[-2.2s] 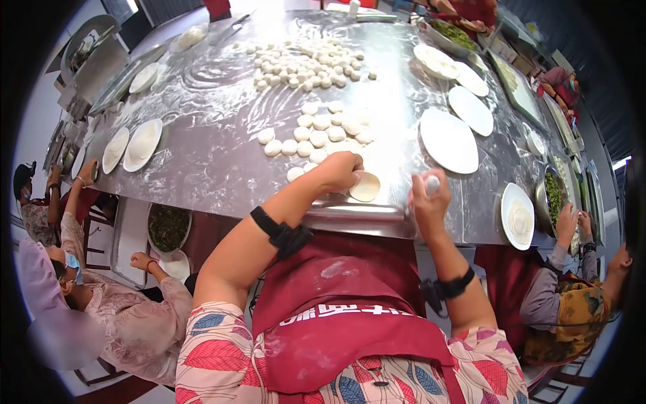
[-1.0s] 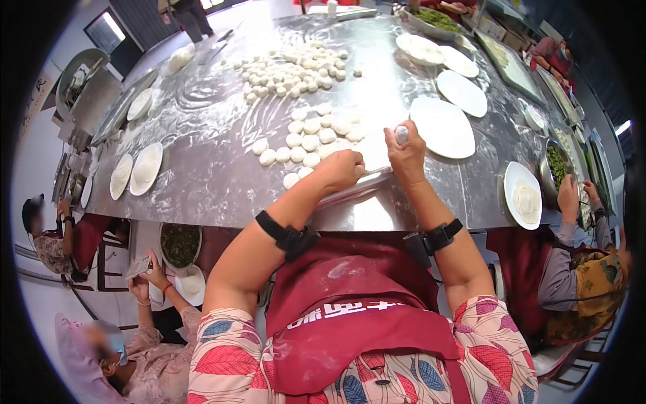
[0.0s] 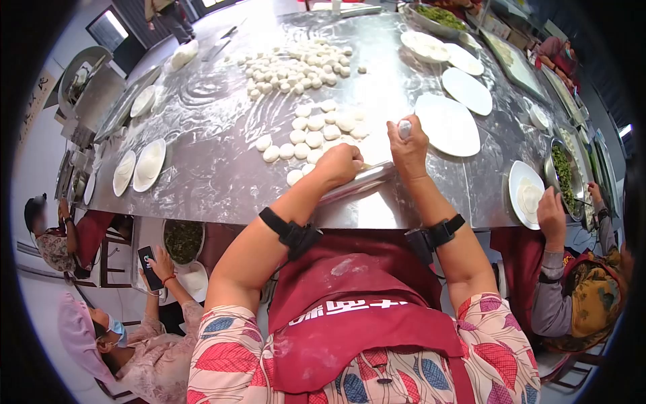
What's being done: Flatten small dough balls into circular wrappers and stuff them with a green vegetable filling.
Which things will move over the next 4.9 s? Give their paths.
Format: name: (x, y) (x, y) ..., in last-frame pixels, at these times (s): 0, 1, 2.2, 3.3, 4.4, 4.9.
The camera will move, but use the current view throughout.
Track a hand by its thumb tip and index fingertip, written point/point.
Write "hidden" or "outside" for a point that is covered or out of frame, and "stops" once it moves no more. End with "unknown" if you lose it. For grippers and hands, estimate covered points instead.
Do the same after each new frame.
steel roller with handle: (355, 185) (362, 215) (357, 197) (351, 219) (355, 192) (356, 198)
white dough round: (363, 167) (438, 121) stops
left hand: (359, 168)/(356, 166) (406, 91)/(400, 93) (353, 174)/(351, 170) (357, 162)/(359, 155) (357, 171)/(356, 169) (363, 174)/(360, 173)
right hand: (390, 125)/(401, 125) (410, 186)/(421, 189) (403, 147)/(411, 147) (414, 187)/(424, 187) (400, 138)/(409, 135) (406, 148)/(415, 144)

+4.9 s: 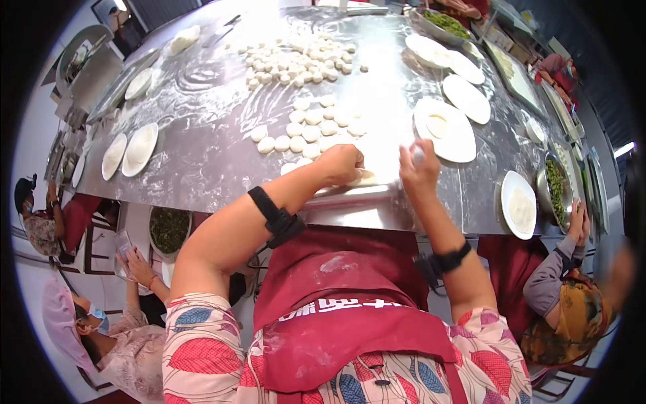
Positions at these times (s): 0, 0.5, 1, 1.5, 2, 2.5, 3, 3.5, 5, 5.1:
steel roller with handle: (351, 196) (352, 205) (352, 211) (351, 214) (352, 215) (360, 214) (348, 211) (360, 208) (365, 190) (364, 191)
white dough round: (362, 178) (364, 184) (363, 186) (364, 190) (360, 191) (454, 140) stops
left hand: (359, 172)/(356, 171) (359, 173)/(356, 171) (356, 174)/(357, 170) (355, 177)/(357, 174) (355, 182)/(351, 178) (417, 110)/(414, 106) (360, 130)/(364, 124) (368, 179)/(370, 171) (344, 182)/(347, 178) (346, 179)/(350, 173)
right hand: (405, 149)/(414, 146) (407, 165)/(417, 162) (409, 175)/(420, 172) (408, 173)/(419, 173) (408, 183)/(420, 181) (411, 192)/(423, 191) (415, 186)/(421, 187) (414, 173)/(419, 172) (401, 139)/(407, 145) (401, 138)/(406, 146)

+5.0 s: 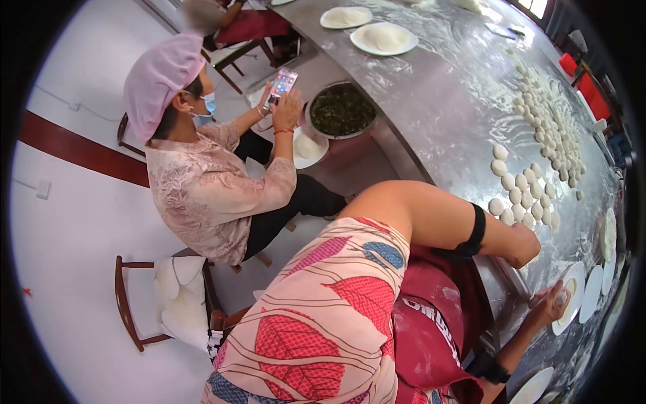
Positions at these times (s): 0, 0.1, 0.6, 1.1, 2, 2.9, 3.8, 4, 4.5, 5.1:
steel roller with handle: (512, 278) (510, 277) (510, 277) (500, 273) (504, 279) (509, 266) (514, 262) (499, 280) (503, 282) (507, 290)
white dough round: hidden (523, 270) (523, 270) (510, 267) (513, 263) (521, 261) (523, 260) (510, 266) (513, 264) (566, 306)
white dough round: (547, 216) (547, 216) (547, 216) (547, 216) (547, 216) (547, 216) (547, 216) (547, 216) (547, 216) (539, 243)
left hand: (511, 258)/(514, 256) (514, 258)/(517, 256) (516, 255)/(519, 256) (519, 255)/(519, 252) (523, 258)/(524, 254) (527, 262)/(526, 257) (529, 261)/(527, 256) (523, 256)/(522, 253) (530, 261)/(524, 259) (558, 220)/(559, 218)
right hand: (561, 280)/(557, 287) (561, 280)/(556, 287) (558, 286)/(556, 289) (553, 290)/(551, 297) (549, 296)/(548, 304) (561, 271)/(560, 280) (562, 262)/(563, 269) (548, 298)/(547, 306) (541, 304)/(542, 313) (537, 312)/(536, 320)

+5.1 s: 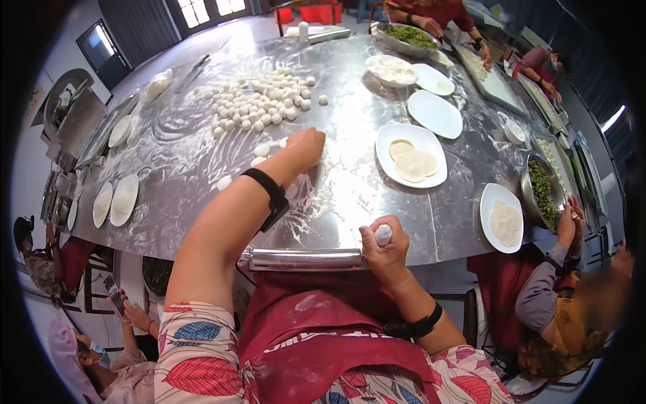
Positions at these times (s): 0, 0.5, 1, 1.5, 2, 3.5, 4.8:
steel roller with handle: (307, 261) (307, 261) (307, 239) (312, 245) (329, 242) (323, 246) (310, 239)
white dough round: (315, 185) (328, 208) (315, 219) (315, 223) (330, 217) stops
left hand: (315, 146)/(318, 142) (322, 201)/(326, 196) (311, 214)/(313, 207) (306, 217)/(306, 213) (314, 213)/(315, 210) (310, 222)/(312, 219) (314, 214)/(313, 211)
right hand: (363, 227)/(373, 231) (362, 227)/(373, 230) (350, 186)/(360, 191) (356, 188)/(364, 192) (366, 193)/(370, 192) (358, 193)/(366, 197) (355, 189)/(366, 189)

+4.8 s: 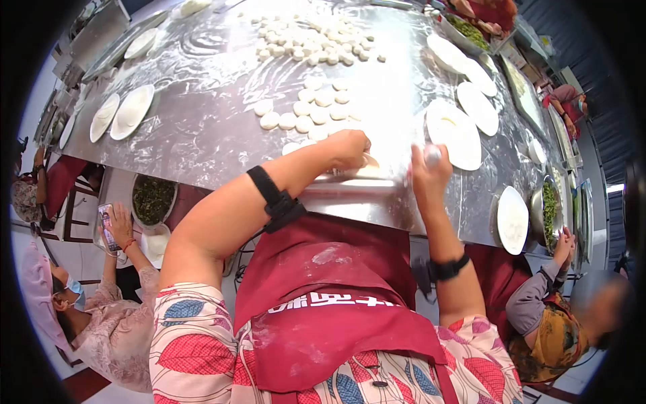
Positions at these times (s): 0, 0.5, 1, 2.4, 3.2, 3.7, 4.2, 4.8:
steel roller with handle: (353, 186) (353, 184) (352, 186) (351, 206) (348, 189) (363, 197) (368, 189) (370, 173)
white dough round: (368, 165) (366, 165) (367, 165) (462, 141) stops
white dough round: (291, 148) (291, 148) (291, 148) hidden hidden (374, 168) stops
left hand: (361, 161)/(359, 158) (359, 158)/(359, 154) (360, 157)/(359, 156) (381, 70)/(380, 73) (294, 152)/(290, 138) (366, 168)/(366, 165) (352, 169)/(354, 163) (361, 162)/(363, 158)
right hand: (414, 148)/(423, 152) (412, 146)/(421, 149) (415, 149)/(423, 155) (416, 184)/(426, 187) (422, 161)/(426, 165) (420, 158)/(425, 165) (417, 142)/(422, 150) (410, 127)/(417, 133)

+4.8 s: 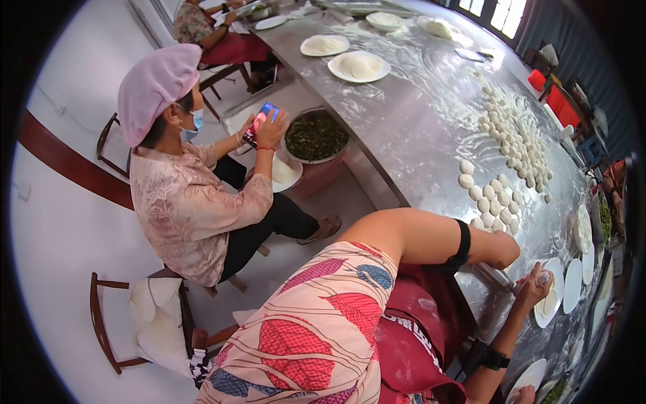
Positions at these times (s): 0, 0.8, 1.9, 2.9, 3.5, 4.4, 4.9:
steel roller with handle: (493, 274) (484, 281) (479, 278) (481, 273) (479, 270) (479, 285) (492, 266)
right hand: (538, 264)/(538, 271) (535, 275)/(533, 283) (530, 290)/(527, 297) (534, 289)/(536, 288) (532, 296)/(527, 299) (526, 295)/(526, 302) (538, 255)/(541, 262)

